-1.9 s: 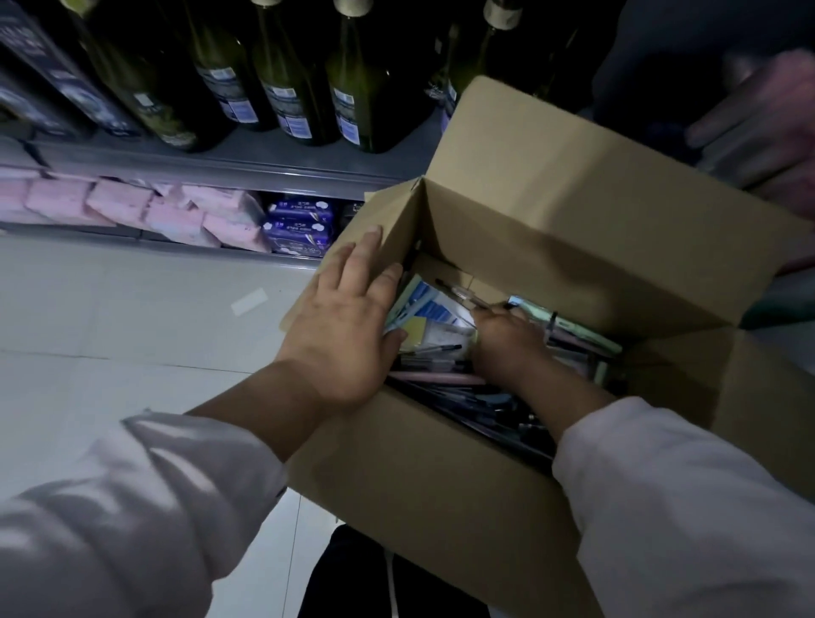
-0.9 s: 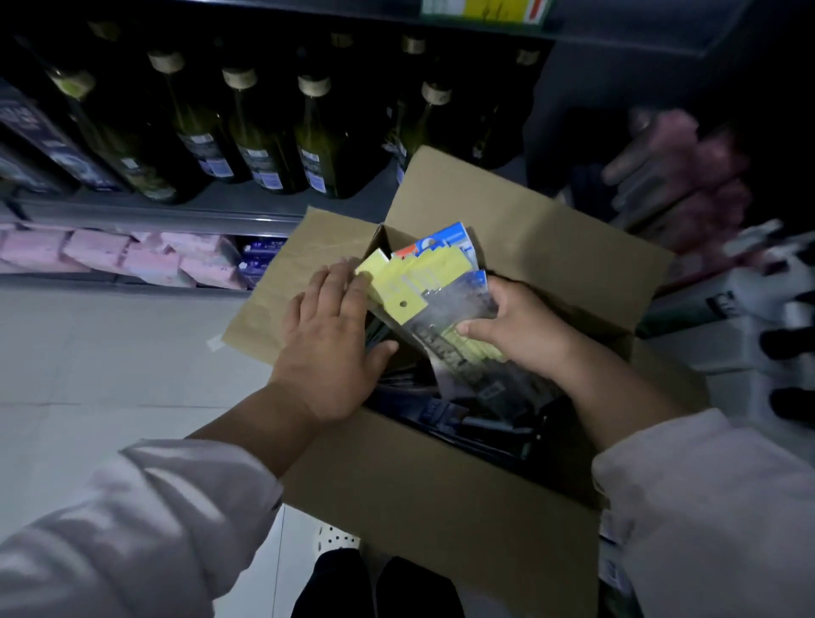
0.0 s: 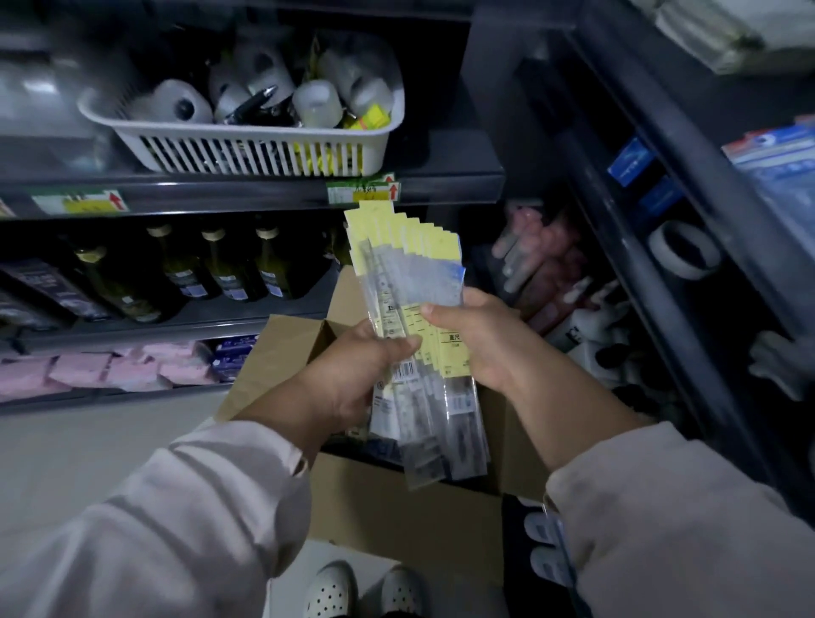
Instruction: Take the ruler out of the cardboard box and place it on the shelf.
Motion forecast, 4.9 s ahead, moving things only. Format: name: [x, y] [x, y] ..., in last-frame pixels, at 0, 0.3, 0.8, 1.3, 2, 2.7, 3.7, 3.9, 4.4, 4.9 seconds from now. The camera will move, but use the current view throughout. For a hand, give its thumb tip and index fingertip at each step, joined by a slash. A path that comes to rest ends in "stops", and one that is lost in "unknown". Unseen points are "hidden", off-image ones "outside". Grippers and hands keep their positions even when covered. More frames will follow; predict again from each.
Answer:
bunch of yellow-topped packaged rulers: [420, 338] [469, 338] hidden hidden hidden outside outside stops
stack of blue set-square packs: [448, 278] [507, 266] outside outside outside outside outside outside outside outside
left hand: [427, 340]/[417, 326] [477, 359]/[461, 327] [741, 264]/[750, 242] outside outside outside outside outside outside outside
right hand: [413, 310]/[418, 295] [444, 295]/[447, 285] [719, 325]/[781, 226] outside outside outside outside outside outside outside

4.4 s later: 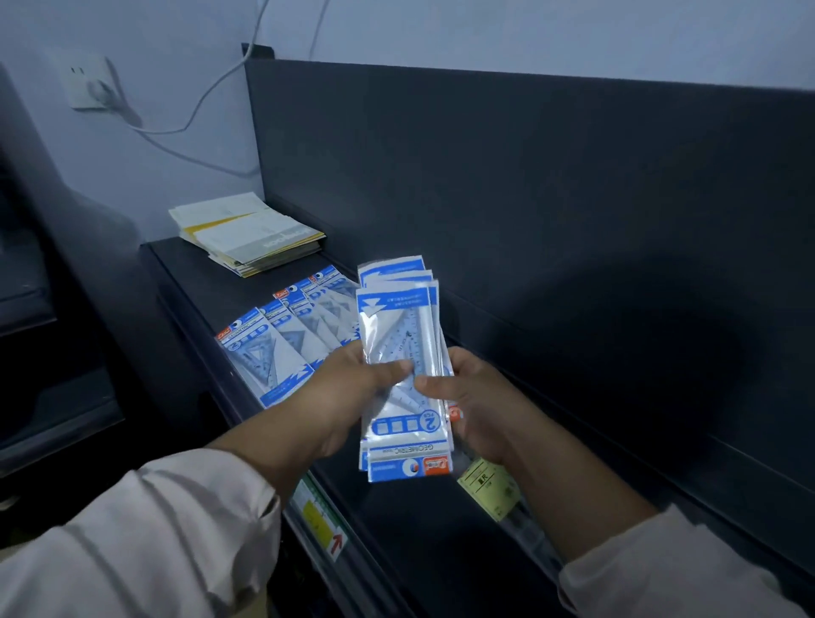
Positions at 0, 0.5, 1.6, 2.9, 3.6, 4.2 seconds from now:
stack of blue set-square packs: [404, 372] [347, 364] [282, 355] [311, 336] stops
left hand: [410, 363]/[409, 358] [312, 344]/[334, 337] [260, 371]/[257, 336] outside outside outside
right hand: [413, 383]/[412, 363] [397, 339]/[429, 290] [275, 337]/[292, 336] [47, 497]/[76, 440] outside outside

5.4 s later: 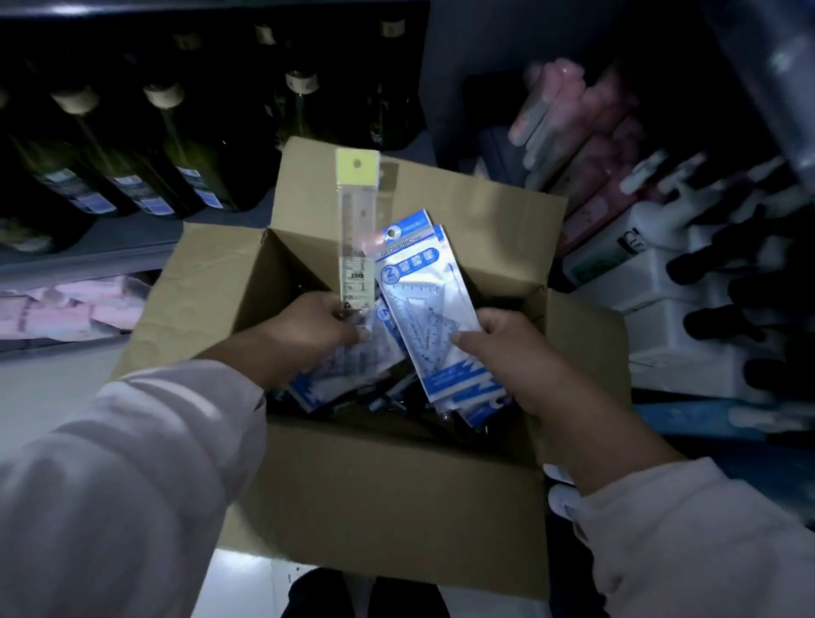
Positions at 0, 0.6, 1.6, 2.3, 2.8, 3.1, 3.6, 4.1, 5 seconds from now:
stack of blue set-square packs: [433, 316] [582, 196] hidden hidden hidden outside outside hidden hidden
single blue set-square pack: [346, 363] [367, 355] hidden hidden outside outside outside outside outside
left hand: [362, 338]/[368, 320] [443, 268]/[445, 200] unknown
right hand: [452, 333]/[447, 333] [590, 279]/[573, 257] unknown

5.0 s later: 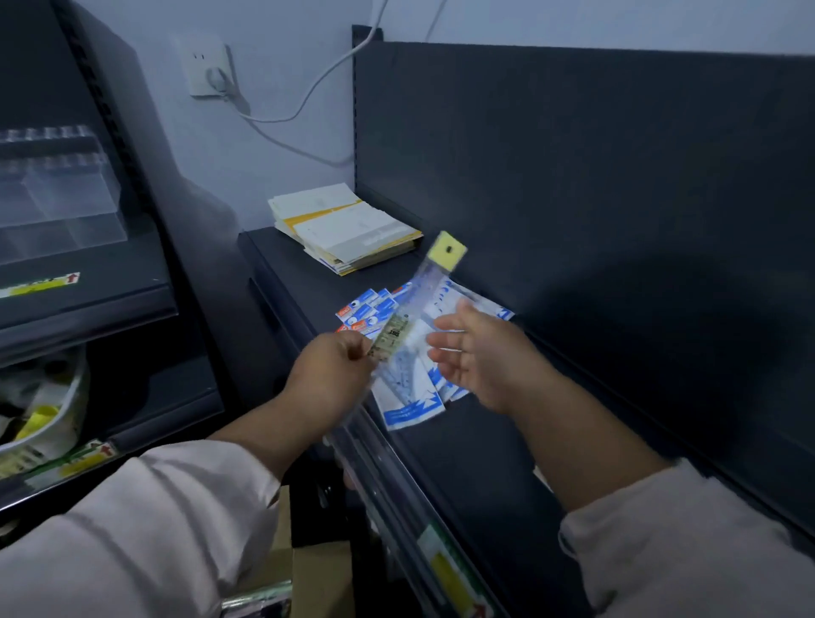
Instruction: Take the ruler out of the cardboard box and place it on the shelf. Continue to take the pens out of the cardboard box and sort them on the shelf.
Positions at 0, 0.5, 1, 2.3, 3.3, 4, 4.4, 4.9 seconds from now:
single yellow-topped packaged ruler: [392, 334] [480, 341] [576, 411] [594, 563] stops
black gel pen: hidden hidden hidden hidden hidden outside outside [206, 614]
left hand: [371, 361]/[376, 369] [457, 370]/[455, 379] [565, 412]/[573, 401] outside/[127, 536] outside outside outside outside
right hand: [456, 300]/[431, 326] [616, 331]/[575, 351] [609, 444]/[591, 433] outside/[313, 548] outside/[192, 601] outside/[234, 597] outside/[232, 605] [214, 616]/[214, 608]

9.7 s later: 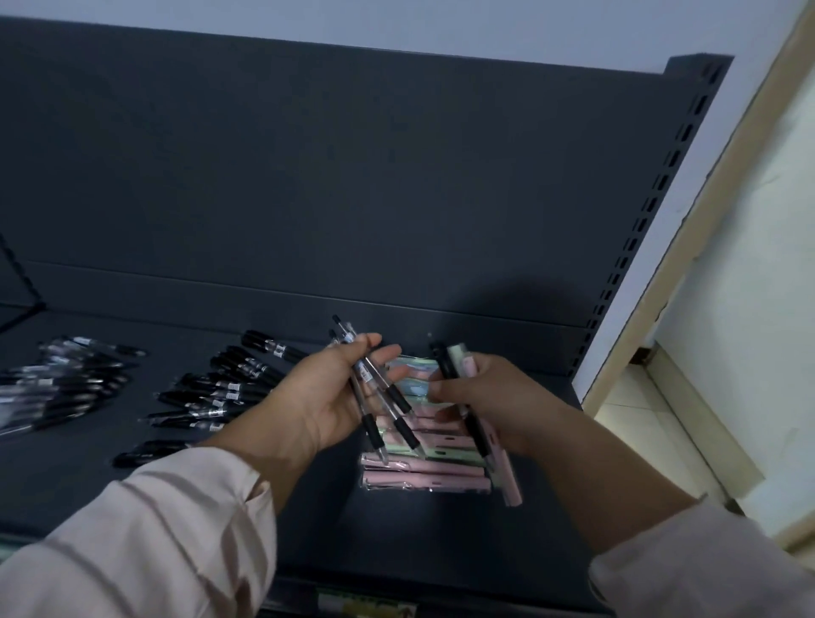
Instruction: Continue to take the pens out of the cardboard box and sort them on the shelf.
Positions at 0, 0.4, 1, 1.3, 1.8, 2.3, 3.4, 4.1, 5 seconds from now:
bunch of clear pens with black grips: [374, 386] [340, 367] [184, 367] [82, 376] [65, 372] stops
black gel pen: [463, 405] [401, 410] [236, 395] [130, 393] [85, 385] [77, 342] [349, 309] [417, 320] [373, 332]
pastel green pen: [475, 414] [413, 428] [237, 410] [129, 402] [77, 393] [64, 360] [380, 342] [437, 378] hidden
pastel pink pen: [494, 436] [431, 442] [262, 418] [157, 413] [103, 404] [91, 380] [463, 379] [491, 414] [406, 411]
left hand: [370, 339]/[385, 340] [320, 321]/[337, 320] [112, 345]/[104, 349] outside outside [69, 351]/[67, 372] [334, 331]/[338, 340] [397, 343]/[409, 361] [351, 382]/[361, 396]
right hand: [427, 393]/[432, 384] [369, 389]/[369, 386] [198, 389]/[207, 372] [91, 389]/[100, 373] [51, 378]/[54, 362] [65, 314]/[69, 315] [434, 334]/[430, 335] [487, 394]/[469, 364] [361, 344]/[353, 348]

